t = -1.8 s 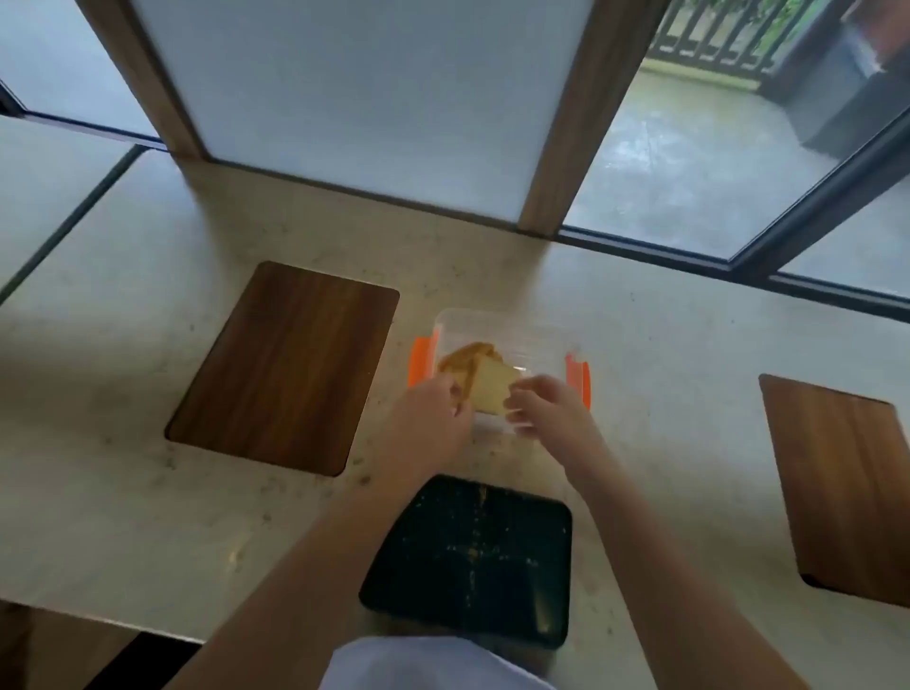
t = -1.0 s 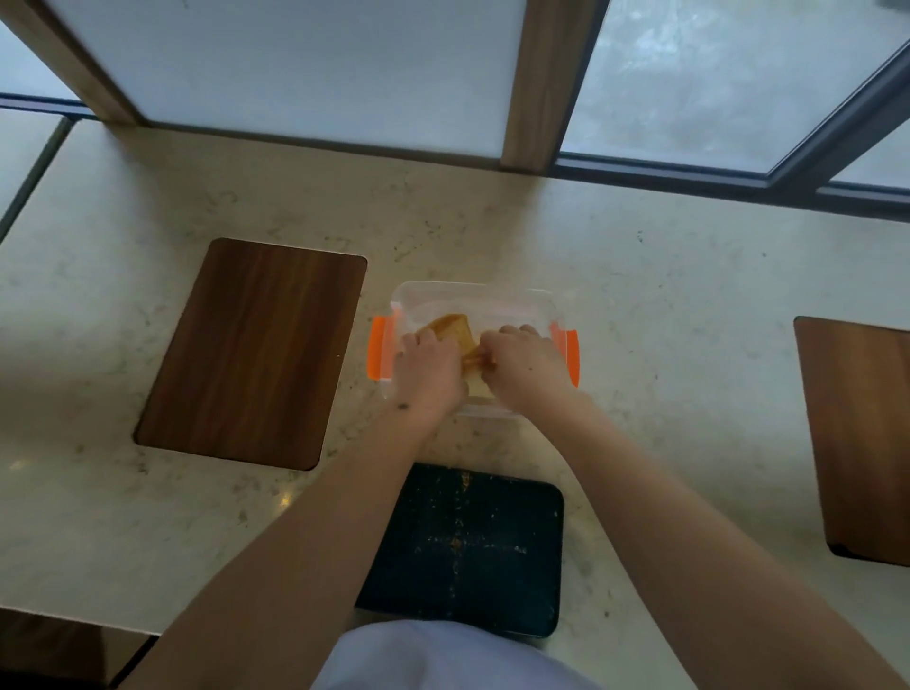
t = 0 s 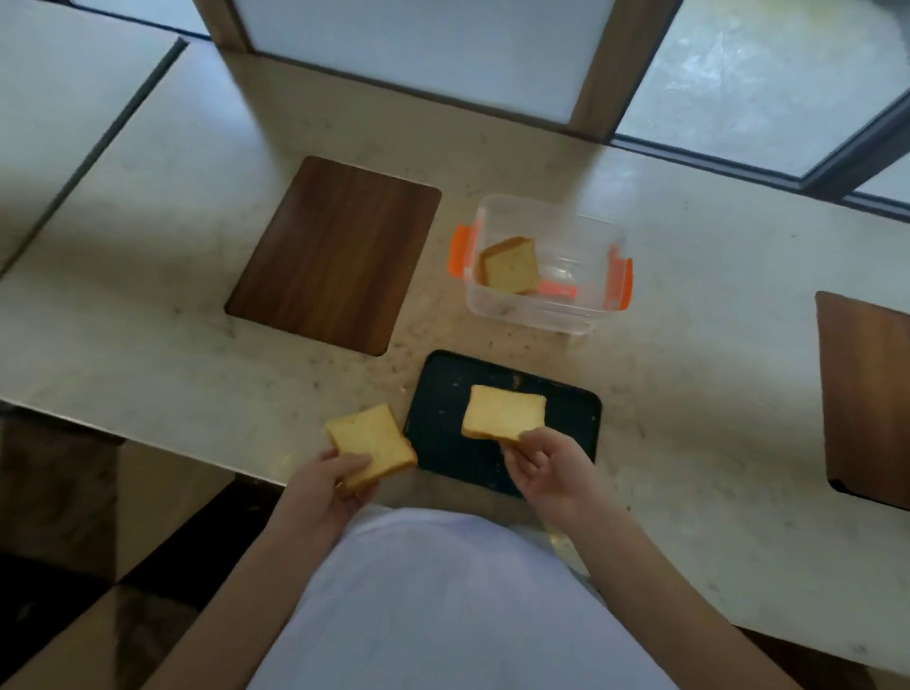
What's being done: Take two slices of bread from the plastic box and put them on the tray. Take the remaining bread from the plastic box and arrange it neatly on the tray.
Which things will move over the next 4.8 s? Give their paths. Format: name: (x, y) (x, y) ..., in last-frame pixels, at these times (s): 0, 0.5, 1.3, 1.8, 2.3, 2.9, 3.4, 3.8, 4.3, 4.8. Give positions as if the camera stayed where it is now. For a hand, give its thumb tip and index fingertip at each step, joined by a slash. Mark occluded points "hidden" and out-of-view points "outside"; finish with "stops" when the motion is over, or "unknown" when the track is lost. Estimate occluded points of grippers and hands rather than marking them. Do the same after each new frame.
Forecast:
slice of bread: (503, 413) (464, 380) stops
slice of bread: (371, 445) (365, 427) (417, 441) (459, 414) (483, 443) (448, 437) (452, 442) (450, 442) (448, 459) (448, 459)
left hand: (373, 462)/(372, 450) (357, 445)/(348, 430) (409, 457)/(402, 438) (471, 449)/(463, 409) (423, 431)/(425, 408) (423, 432)/(424, 393) (428, 442)/(442, 402) (428, 449)/(431, 414) (464, 379)/(463, 350) (547, 251)/(538, 260)
right hand: (519, 439)/(516, 426) (480, 399)/(476, 403) (492, 417)/(491, 416) (475, 443)/(467, 438) (492, 458)/(495, 451) (476, 443)/(483, 421) (475, 452)/(487, 426) (461, 451)/(478, 424) (490, 397)/(487, 404) (559, 237)/(530, 268)

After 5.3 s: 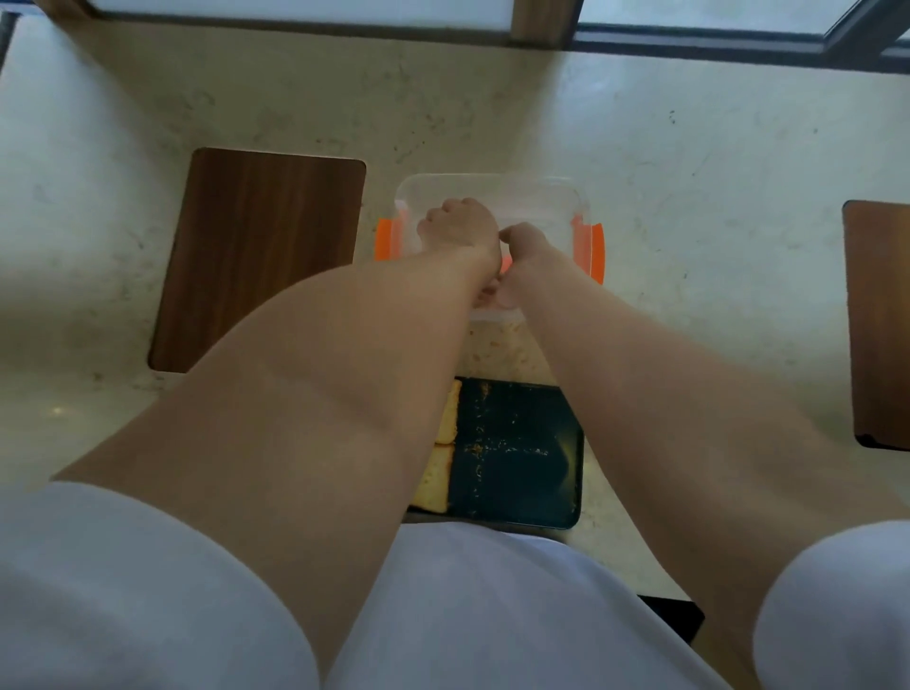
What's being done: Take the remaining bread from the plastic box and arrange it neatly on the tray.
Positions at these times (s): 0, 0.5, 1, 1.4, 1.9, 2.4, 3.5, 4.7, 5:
slice of bread: (481, 267) (500, 268) (473, 475) (549, 440) (534, 428) (536, 418) stops
slice of bread: hidden hidden (413, 529) (400, 508) (409, 513) (414, 503) (488, 504) (545, 538) (541, 532)
left hand: (475, 238)/(458, 220) (501, 252)/(487, 224) (437, 427)/(479, 432) (398, 444)/(404, 432) (401, 453)/(409, 438) (403, 449)/(412, 436) (470, 471)/(462, 428) (507, 489)/(501, 473) (505, 481)/(495, 469)
right hand: (496, 244)/(483, 257) (545, 277)/(533, 283) (493, 475)/(488, 457) (553, 462)/(550, 457) (535, 452)/(528, 449) (545, 449)/(543, 452) (525, 496)/(508, 491) (572, 508)/(577, 489) (566, 509)/(578, 482)

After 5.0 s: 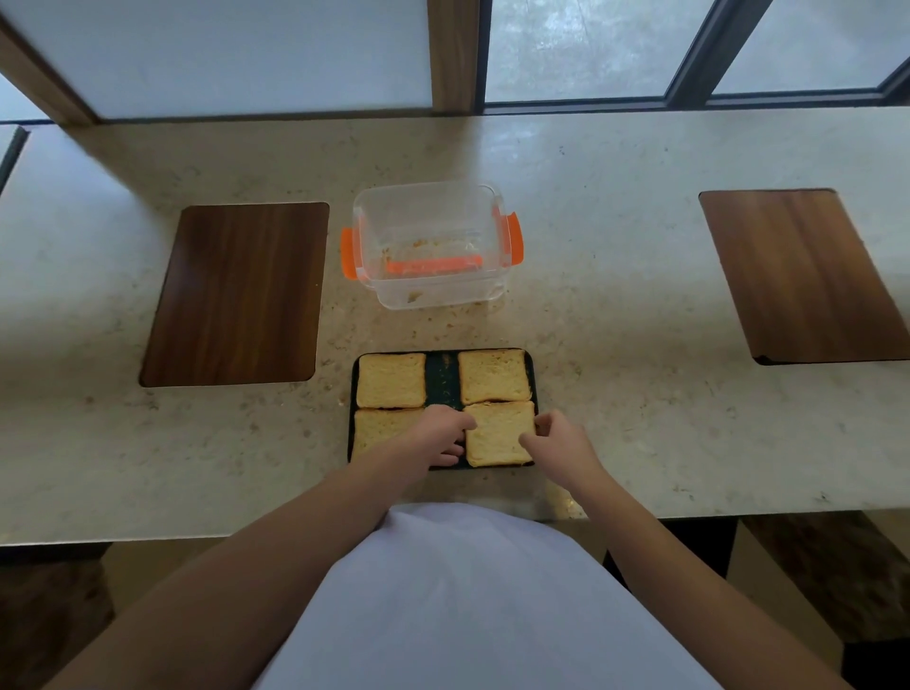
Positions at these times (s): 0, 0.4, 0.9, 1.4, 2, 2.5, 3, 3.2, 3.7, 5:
slice of bread: (381, 432) (381, 432) (381, 432) (381, 432) (381, 432) (348, 430) (373, 432) (378, 432) (390, 423) (390, 423)
left hand: (471, 423)/(463, 423) (473, 422)/(464, 420) (462, 415)/(461, 410) (357, 387)/(354, 382) (374, 377)/(376, 377) (356, 425)/(356, 430) (372, 427)/(370, 432) (374, 422)/(377, 428) (468, 377)/(464, 378) (469, 423)/(465, 425)
right hand: (527, 436)/(535, 420) (527, 444)/(534, 453) (518, 432)/(528, 414) (414, 402)/(431, 382) (423, 398)/(438, 386) (415, 428)/(427, 422) (431, 430)/(443, 433) (432, 428)/(443, 430) (506, 378)/(526, 366) (517, 403)/(536, 389)

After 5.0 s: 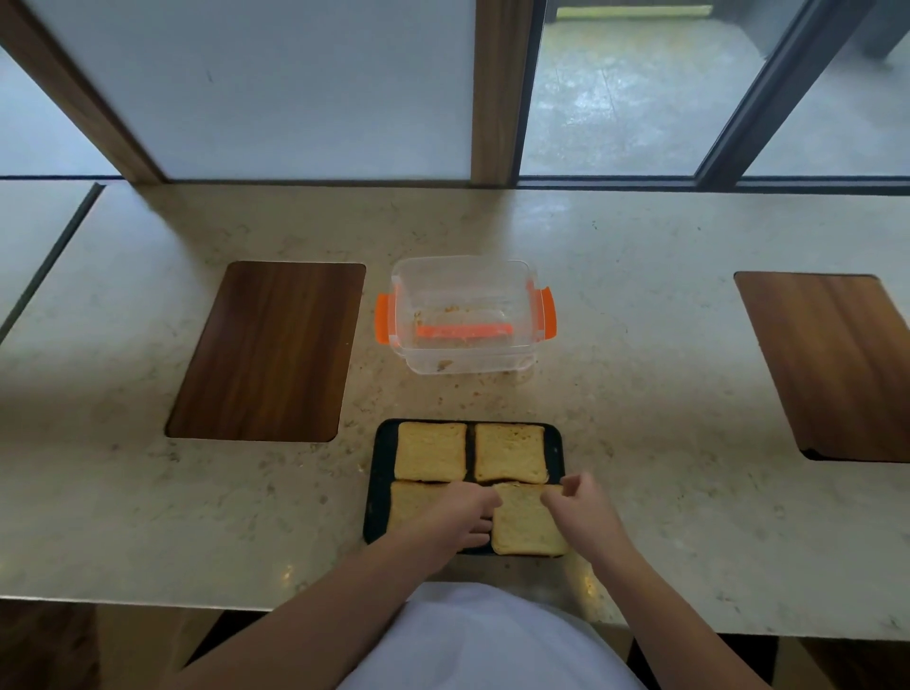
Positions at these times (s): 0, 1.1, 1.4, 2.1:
slice of bread: (528, 518) (512, 517) (512, 517) (508, 523)
left hand: (493, 504)/(487, 504) (485, 502)/(487, 493) (486, 505)/(485, 493) (441, 442)/(450, 417)
right hand: (546, 487)/(565, 471) (534, 497)/(544, 489) (535, 499)/(544, 493) (496, 452)/(511, 428)

